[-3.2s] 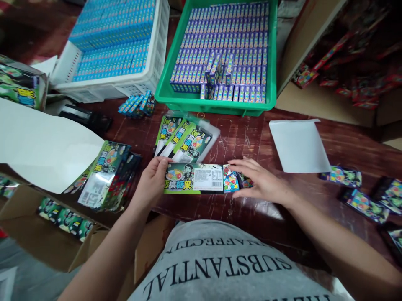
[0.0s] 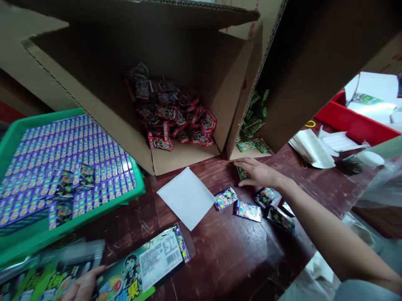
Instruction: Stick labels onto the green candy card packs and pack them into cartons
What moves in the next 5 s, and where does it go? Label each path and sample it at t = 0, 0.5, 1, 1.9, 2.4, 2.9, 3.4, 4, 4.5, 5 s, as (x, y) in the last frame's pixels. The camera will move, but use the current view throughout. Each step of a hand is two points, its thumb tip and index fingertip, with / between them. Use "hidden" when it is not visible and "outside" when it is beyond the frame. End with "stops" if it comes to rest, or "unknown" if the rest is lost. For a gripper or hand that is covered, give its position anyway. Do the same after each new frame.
small red candy box: hidden (199, 138) (189, 170) outside outside outside outside outside hidden hidden
small green candy box: (242, 171) hidden hidden outside outside outside outside outside outside outside
right hand: (241, 182)/(235, 164) (198, 154)/(193, 143) (191, 183)/(180, 165) outside outside outside outside outside/(184, 259) outside outside/(161, 283)

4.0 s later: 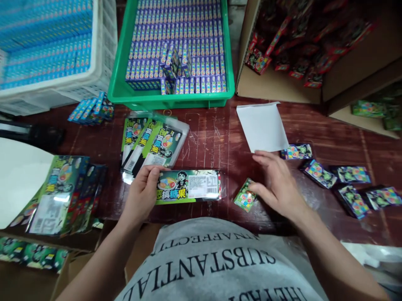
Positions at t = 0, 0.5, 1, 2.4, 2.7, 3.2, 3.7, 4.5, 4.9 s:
green candy card pack: (187, 186) (198, 190) (196, 176) (224, 189) (220, 191) (219, 187) (220, 187) (223, 177) (223, 177)
white label sheet: (262, 128) (262, 128) (262, 128) (262, 128) (262, 128) (262, 128) (262, 128) (253, 135) (252, 99)
small green candy box: (246, 195) (244, 196) (241, 178) hidden hidden hidden hidden hidden hidden
left hand: (161, 169)/(164, 171) (172, 168)/(174, 171) (162, 161)/(166, 164) (212, 172)/(206, 159) (216, 169)/(214, 158) (214, 157)/(213, 160) (215, 159)/(216, 159) (250, 112)/(243, 100) (264, 101)/(262, 91)
right hand: (244, 190)/(250, 161) (249, 214)/(240, 175) (239, 196)/(239, 159) (239, 165)/(243, 143) (238, 167)/(239, 161) (232, 160)/(230, 162) (237, 158)/(233, 164) (266, 113)/(264, 114) (281, 94)/(282, 73)

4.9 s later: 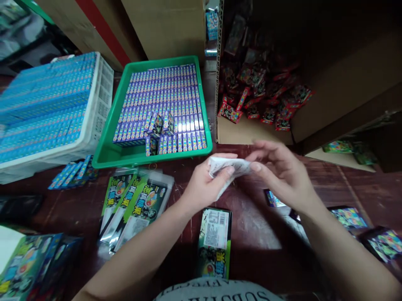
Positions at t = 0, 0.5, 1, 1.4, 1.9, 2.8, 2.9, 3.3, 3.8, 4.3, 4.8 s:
white label sheet: (226, 171) (234, 183) (234, 176) (237, 179) (235, 183) (246, 184) (244, 185) (242, 180) (241, 181) (242, 180) (242, 184)
left hand: (238, 171)/(236, 157) (227, 165)/(226, 153) (220, 155)/(220, 153) (225, 160)/(221, 152) (217, 153)/(218, 159) (238, 180)/(238, 168) (244, 187)/(248, 176) (243, 184)/(247, 173) (243, 184)/(247, 173) (243, 186)/(248, 174) (230, 197)/(235, 190)
right hand: (251, 169)/(249, 146) (248, 165)/(249, 164) (248, 159)/(249, 161) (254, 162)/(255, 160) (255, 161)/(255, 160) (253, 161)/(252, 162) (253, 162)/(252, 159) (258, 159)/(254, 154) (252, 158)/(246, 146) (255, 160)/(252, 139) (261, 197)/(263, 170)

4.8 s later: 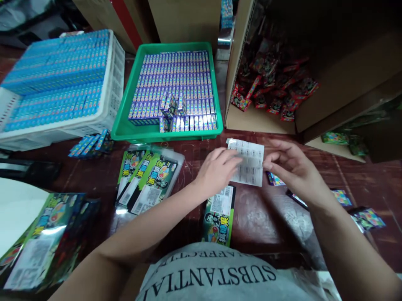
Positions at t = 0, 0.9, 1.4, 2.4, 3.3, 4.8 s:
green candy card pack: (219, 216) (219, 224) (203, 187) (196, 223) (31, 247) (22, 246)
green candy card pack: (155, 185) (155, 185) (155, 185) (155, 185) (148, 198) (156, 200)
left hand: (235, 171)/(240, 165) (216, 204)/(218, 190) (180, 198)/(176, 171) (151, 270)/(159, 231) (64, 252)/(39, 242) (145, 197)/(151, 192)
right hand: (265, 165)/(268, 144) (224, 199)/(220, 173) (244, 208)/(260, 181) (206, 200)/(206, 187) (107, 177)/(113, 165) (157, 179)/(161, 169)

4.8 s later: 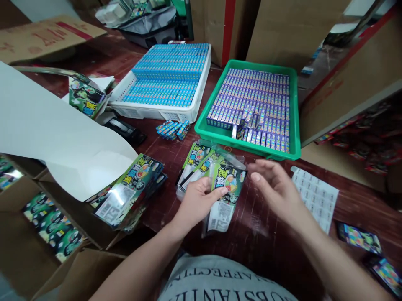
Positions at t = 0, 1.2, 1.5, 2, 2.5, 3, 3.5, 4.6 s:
green candy card pack: (224, 194) (247, 200) stops
small blue candy box: (183, 130) (183, 126) (257, 172) (273, 216) (273, 248) (261, 230) stops
small purple candy box: (256, 122) (256, 122) (263, 121) (309, 254) (335, 272) (369, 269) (369, 269) (354, 278)
small red candy box: hidden hidden hidden (325, 129) (325, 129) (318, 121) (319, 190) (271, 251)
left hand: (231, 190)/(229, 187) (191, 135)/(190, 127) (256, 186)/(262, 177) (282, 234)/(304, 207) (308, 276)/(315, 233) (354, 134)/(344, 134) outside (327, 257)/(350, 275)
right hand: (250, 179)/(248, 170) (252, 141)/(263, 122) (258, 134)/(265, 105) (297, 267)/(327, 242) (318, 271)/(338, 242) (350, 262)/(379, 247) outside outside

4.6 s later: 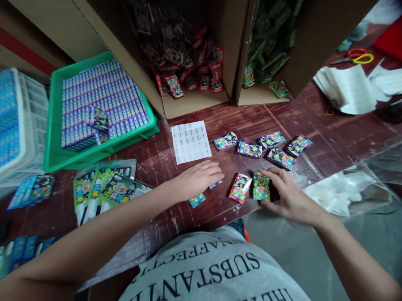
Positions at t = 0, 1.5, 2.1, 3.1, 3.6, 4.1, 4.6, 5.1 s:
green candy card pack: (124, 191) (128, 228) (135, 221) (142, 214) (144, 213) (144, 210) (134, 208) (141, 195)
small purple candy box: (215, 181) (184, 211) (176, 209) (179, 201) hidden hidden hidden hidden
small red candy box: (240, 187) (240, 187) (240, 187) (224, 198) (213, 200) hidden hidden hidden
small green candy box: (261, 186) (214, 184) (214, 184) (207, 195) (192, 198) (187, 195) (179, 178) (166, 169)
left hand: (207, 180)/(225, 178) (172, 228)/(164, 197) (176, 226)/(174, 195) (180, 222)/(176, 190) (182, 218)/(176, 187) (182, 217)/(177, 186) (178, 208)/(165, 178) (166, 182)/(144, 164)
right hand: (262, 199)/(258, 172) (187, 218)/(176, 203) (194, 217)/(176, 198) (209, 204)/(188, 194) (192, 210)/(176, 192) (203, 202)/(181, 186) (195, 189)/(176, 166) (180, 182)/(170, 160)

